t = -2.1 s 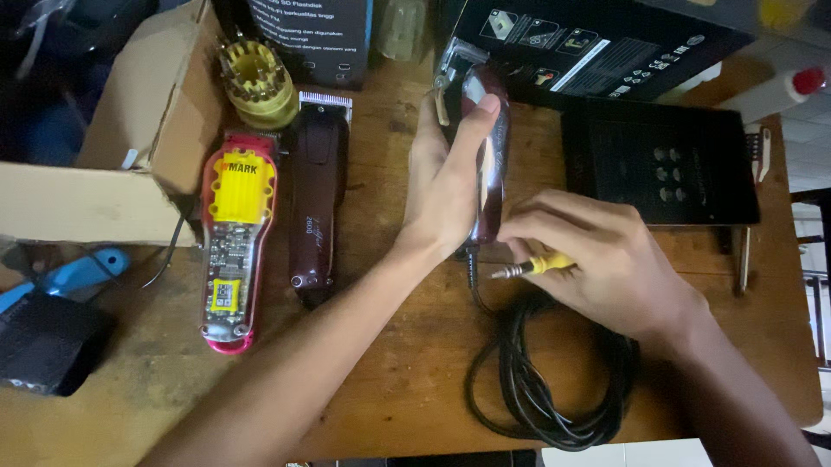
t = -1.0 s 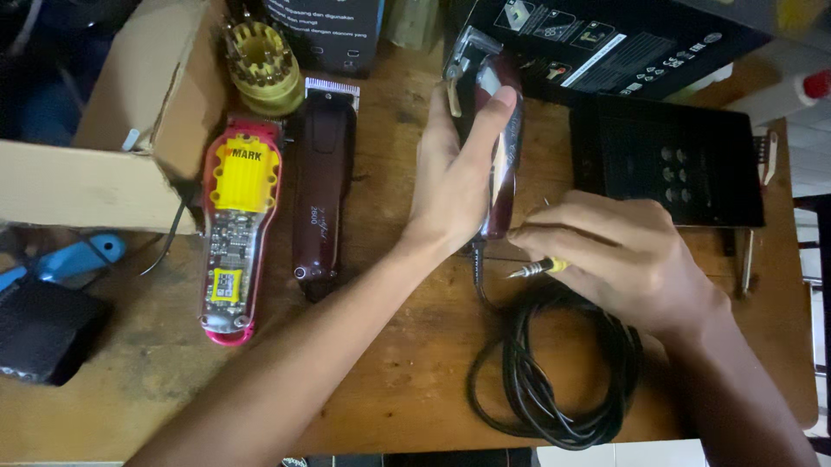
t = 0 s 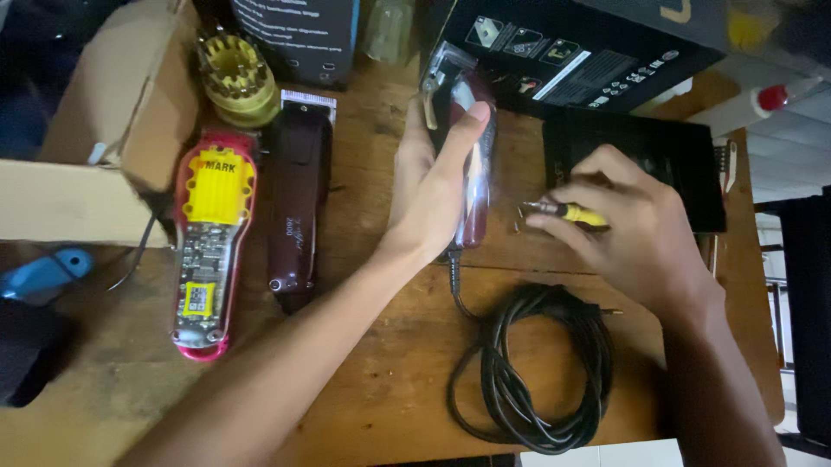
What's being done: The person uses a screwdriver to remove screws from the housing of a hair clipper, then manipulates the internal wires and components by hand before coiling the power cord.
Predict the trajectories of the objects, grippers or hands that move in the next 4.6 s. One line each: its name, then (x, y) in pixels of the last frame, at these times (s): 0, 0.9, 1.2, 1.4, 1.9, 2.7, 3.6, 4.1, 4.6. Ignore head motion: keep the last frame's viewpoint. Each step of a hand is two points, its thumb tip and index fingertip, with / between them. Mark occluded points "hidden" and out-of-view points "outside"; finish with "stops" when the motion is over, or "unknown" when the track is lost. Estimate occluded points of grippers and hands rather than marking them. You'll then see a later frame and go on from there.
corded hair clipper body: (457, 149) (466, 135) (461, 146) (458, 143) (444, 136) (444, 139) (443, 133) stops
maroon clipper housing cover: (475, 169) (508, 164) (547, 159) (531, 174) (499, 193) (490, 207) stops
small yellow screwdriver: (575, 214) (575, 211) (575, 210) (571, 182) (531, 210) (553, 203) (536, 202) (549, 193) (556, 202)
left hand: (478, 110)/(466, 93) (478, 110)/(464, 78) (470, 105)/(458, 95) (463, 104)/(455, 99) (461, 116)/(438, 95) (458, 119)/(428, 93) (455, 120)/(432, 99) (456, 120)/(432, 93) (454, 120)/(432, 101)
right hand: (535, 222)/(552, 203) (497, 193)/(498, 160) (549, 188)/(535, 173) (539, 197)/(528, 195) (500, 209)/(516, 174) (533, 220)/(543, 202) (556, 221)/(547, 189) (516, 199)/(529, 171) (530, 223)/(523, 165)

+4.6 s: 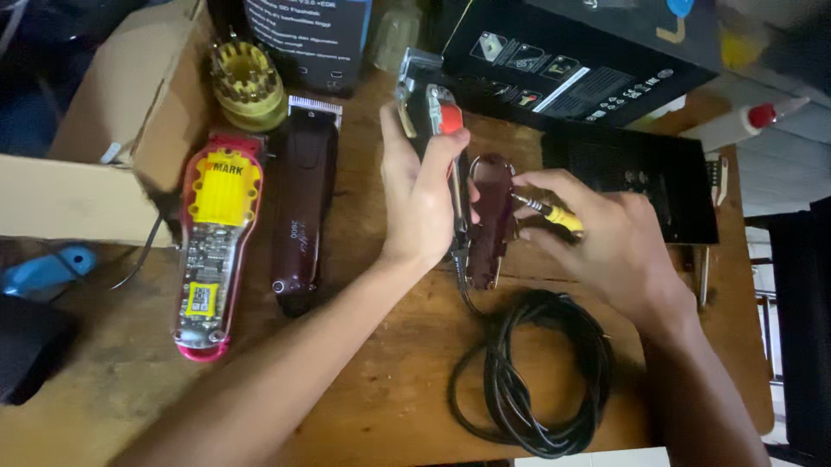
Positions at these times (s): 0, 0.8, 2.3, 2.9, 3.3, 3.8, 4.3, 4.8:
corded hair clipper body: (444, 145) (442, 140) (447, 142) (444, 141) (441, 141) (461, 124) (587, 54) (510, 114)
maroon clipper housing cover: (490, 218) (490, 218) (490, 218) (510, 209) (517, 200) (520, 180) stops
small yellow screwdriver: (556, 215) (561, 220) (542, 226) (534, 209) (550, 200) (627, 167) (722, 158) (741, 209)
large screwdriver with red and white handle: (714, 197) (714, 197) (714, 197) (714, 197) (714, 197) (714, 197) (714, 197) (726, 210)
left hand: (459, 132)/(438, 113) (457, 132)/(435, 105) (460, 131)/(440, 107) (459, 130)/(438, 109) (451, 126)/(435, 108) (439, 85)/(465, 77) outside/(583, 24) (517, 53)/(534, 17)
right hand: (530, 235)/(524, 178) (521, 218)/(527, 189) (510, 223)/(520, 196) (525, 210)/(538, 179) (532, 193)/(551, 165) (585, 159)/(604, 165) (664, 149)/(698, 156) (712, 219)/(739, 225)

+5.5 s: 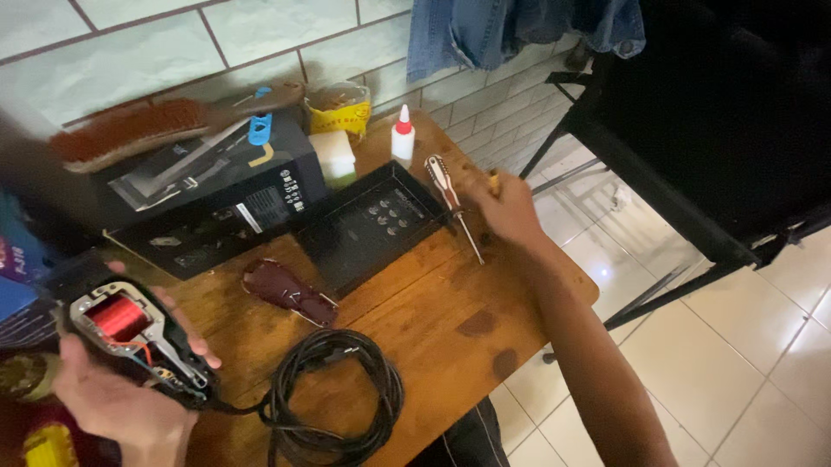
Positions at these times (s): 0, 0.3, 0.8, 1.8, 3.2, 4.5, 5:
corded hair clipper body: (130, 331) (129, 339) (130, 338) (136, 338) (49, 284) (62, 277) outside
small yellow screwdriver: (493, 185) (505, 190) (470, 192) (479, 185) (237, 241) (264, 179) (322, 151)
large screwdriver with red and white handle: (448, 197) (448, 197) (447, 205) (451, 207) (429, 220) stops
left hand: (70, 346)/(123, 288) (77, 342)/(130, 290) (72, 346)/(133, 292) (77, 346)/(131, 291) outside (80, 238)/(89, 220) (24, 298)/(36, 256)
right hand: (472, 184)/(479, 189) (487, 205)/(498, 201) (446, 213)/(462, 201) (448, 189)/(472, 194) (102, 337)/(140, 293) (141, 193)/(176, 218) (219, 88)/(242, 147)

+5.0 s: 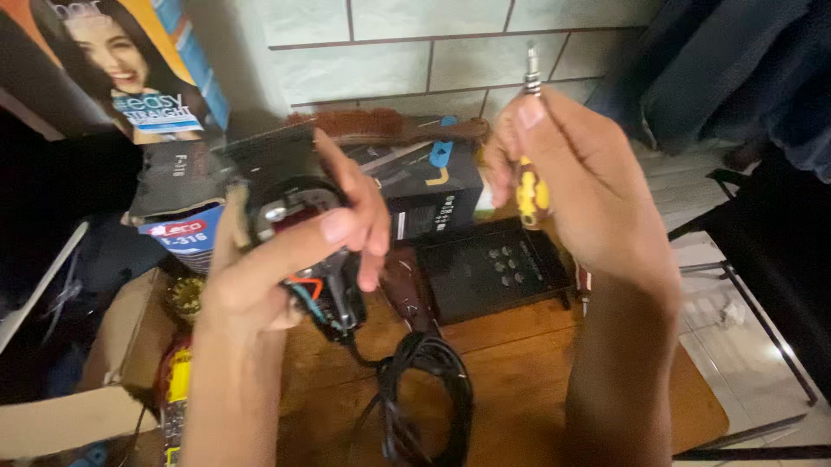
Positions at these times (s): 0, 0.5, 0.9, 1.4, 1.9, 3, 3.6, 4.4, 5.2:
corded hair clipper body: (305, 240) (292, 242) (313, 216) (326, 215) (336, 220) (304, 323) (326, 401) (376, 418) (376, 422)
small yellow screwdriver: (530, 175) (445, 231) (407, 272) (368, 315) (335, 352) stops
coiled black power cord: (418, 402) (418, 402) (418, 402) (418, 402) (418, 402) (409, 417) (502, 411) (562, 449) (551, 438)
left hand: (348, 225)/(356, 194) (327, 255)/(336, 225) (319, 251)/(330, 199) (319, 259)/(332, 232) (346, 243)/(354, 231) (325, 333)/(307, 318) (304, 375)/(307, 361) (369, 393)/(331, 369) outside/(427, 435)
right hand: (534, 100)/(517, 153) (437, 228)/(430, 220) (372, 255)/(400, 145) (396, 266)/(380, 274) (391, 306)/(384, 296) (398, 407)/(387, 391) (489, 393)/(492, 372) (574, 418)/(584, 403) (582, 410)/(592, 401)

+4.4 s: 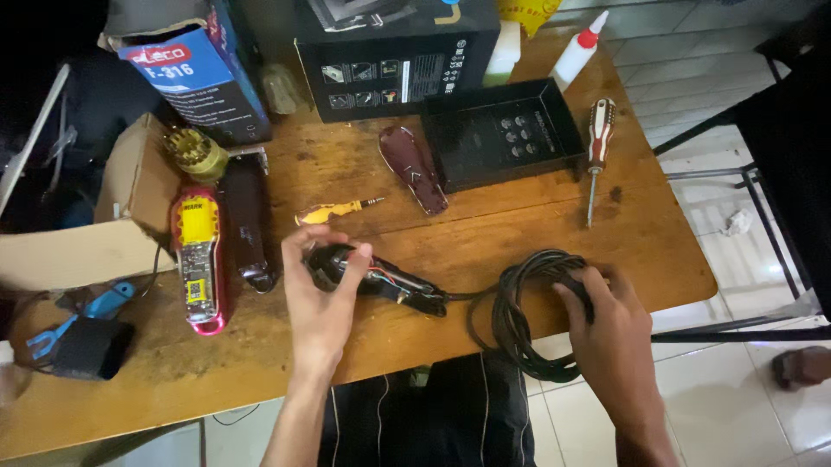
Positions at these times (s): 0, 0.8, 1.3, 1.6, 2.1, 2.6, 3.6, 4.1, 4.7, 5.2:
coiled black power cord: (539, 314) (531, 305) (532, 297) (520, 296) (515, 294) (521, 301) (525, 338) (543, 344) (544, 326) (541, 312)
left hand: (366, 249)/(327, 225) (461, 319)/(422, 287) (496, 304)/(470, 260) (491, 288)/(486, 276) (490, 289)/(487, 288) (497, 293)/(495, 295) (518, 302)/(508, 320) (525, 328)/(519, 351) (503, 307)/(506, 345) (491, 298)/(503, 335)
right hand: (558, 286)/(571, 274) (567, 280)/(578, 273) (564, 280)/(575, 278) (567, 280)/(572, 282) (589, 283)/(599, 280) (622, 281)/(624, 265) (534, 307)/(545, 284) (558, 314)/(555, 289) (546, 282)/(556, 257) (547, 263)/(565, 248)

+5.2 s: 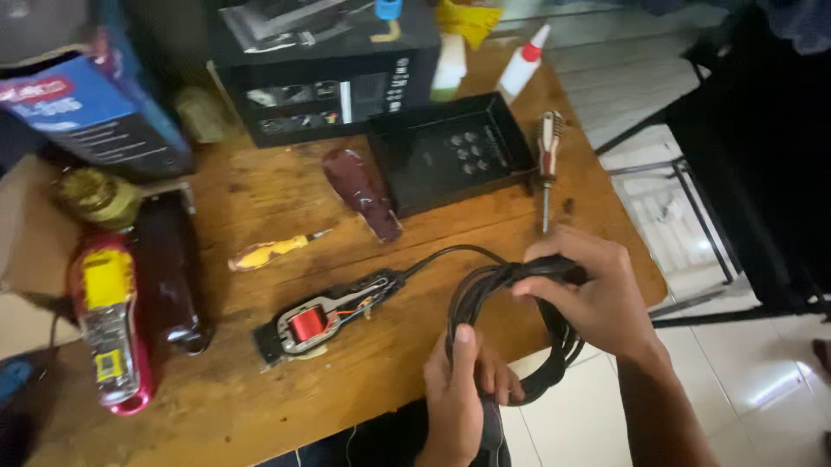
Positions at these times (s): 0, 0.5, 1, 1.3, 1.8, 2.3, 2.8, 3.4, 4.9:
corded hair clipper body: (322, 318) (322, 318) (322, 318) (322, 318) (322, 318) (322, 318) (322, 318) (322, 318) (309, 348)
coiled black power cord: (514, 331) (533, 320) (536, 297) (565, 302) (585, 299) (552, 301) (529, 286) (527, 289) (504, 294)
left hand: (463, 325)/(480, 363) (513, 304)/(505, 228) (523, 291)/(504, 281) (494, 260)/(494, 251) (493, 249)/(484, 260) (528, 280)/(510, 275) (520, 267)/(507, 257) (373, 358)/(330, 312) (286, 395)/(262, 329)
right hand: (516, 283)/(533, 265) (532, 315)/(539, 279) (542, 292)/(550, 259) (585, 280)/(601, 240) (590, 281)/(596, 247) (533, 274)/(538, 250) (524, 317)/(511, 240) (507, 216)/(536, 247) (347, 362)/(330, 298)

